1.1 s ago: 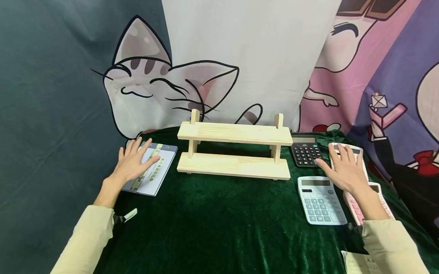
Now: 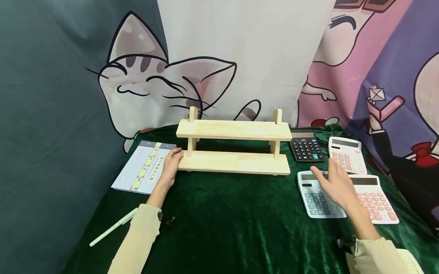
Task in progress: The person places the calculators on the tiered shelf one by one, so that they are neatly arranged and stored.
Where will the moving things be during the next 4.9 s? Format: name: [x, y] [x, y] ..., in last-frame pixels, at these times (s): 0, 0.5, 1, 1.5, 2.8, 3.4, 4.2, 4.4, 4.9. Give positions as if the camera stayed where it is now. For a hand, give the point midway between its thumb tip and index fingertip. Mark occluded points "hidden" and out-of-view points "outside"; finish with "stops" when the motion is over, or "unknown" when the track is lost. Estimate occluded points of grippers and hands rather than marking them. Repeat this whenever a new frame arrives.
light blue calculator: [320, 195] [320, 195] [320, 195] [320, 194] [304, 170] [260, 148] [218, 127] stops
right hand: [324, 163] [321, 173] [317, 183] [318, 186] [300, 161] [256, 140] [213, 120] [211, 119] [223, 126]

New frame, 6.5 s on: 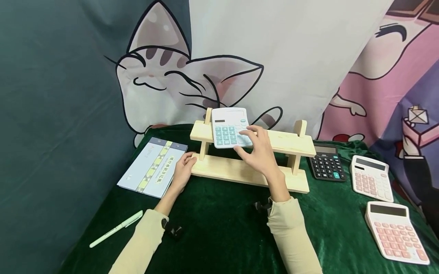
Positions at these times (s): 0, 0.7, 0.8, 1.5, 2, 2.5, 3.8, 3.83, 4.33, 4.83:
right hand: [238, 141] [238, 144] [235, 144] [231, 145] [231, 145] [246, 145] [358, 175] [360, 177] [386, 209] [391, 234]

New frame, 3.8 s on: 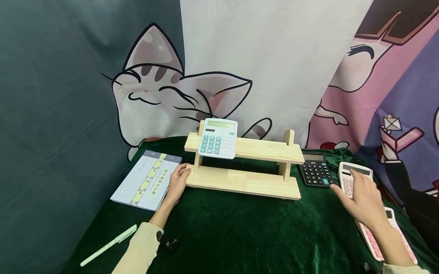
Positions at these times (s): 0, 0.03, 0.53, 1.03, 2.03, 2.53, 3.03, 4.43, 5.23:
pink calculator with bright pink keys: [386, 235] [386, 235] [386, 235] [382, 234] [370, 226] [359, 217] [346, 211] [310, 168] [279, 151]
right hand: [344, 178] [346, 180] [373, 210] [380, 235] [372, 227] [357, 215] [344, 206] [305, 166] [275, 149]

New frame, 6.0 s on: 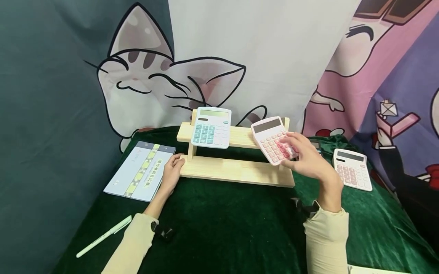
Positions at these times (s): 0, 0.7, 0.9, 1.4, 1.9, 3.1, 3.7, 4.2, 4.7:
pink calculator with bright pink keys: [274, 140] [271, 136] [270, 135] [270, 135] stops
right hand: [281, 153] [273, 150] [272, 149] [267, 149] [264, 146] [270, 139] [323, 134] [349, 153] [353, 168]

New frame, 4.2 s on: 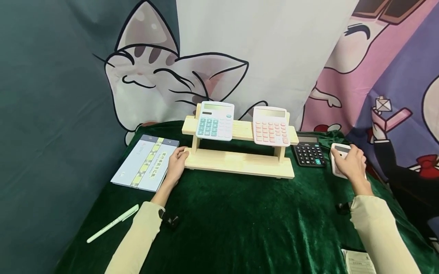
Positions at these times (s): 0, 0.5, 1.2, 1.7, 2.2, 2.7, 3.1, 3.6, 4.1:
white calculator with pale pink keys: [348, 161] [348, 161] [346, 160] [352, 150] [337, 143] [312, 145] [275, 156] [236, 173] [220, 160]
right hand: [346, 147] [350, 162] [348, 164] [354, 156] [338, 145] [310, 148] [276, 164] [237, 178] [220, 165]

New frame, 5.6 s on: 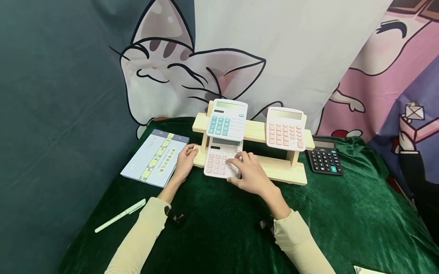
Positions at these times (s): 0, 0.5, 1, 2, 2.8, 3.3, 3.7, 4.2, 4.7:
right hand: [227, 171] [228, 172] [225, 171] [276, 151] [336, 146] [325, 157] [323, 160] [324, 160] [329, 155]

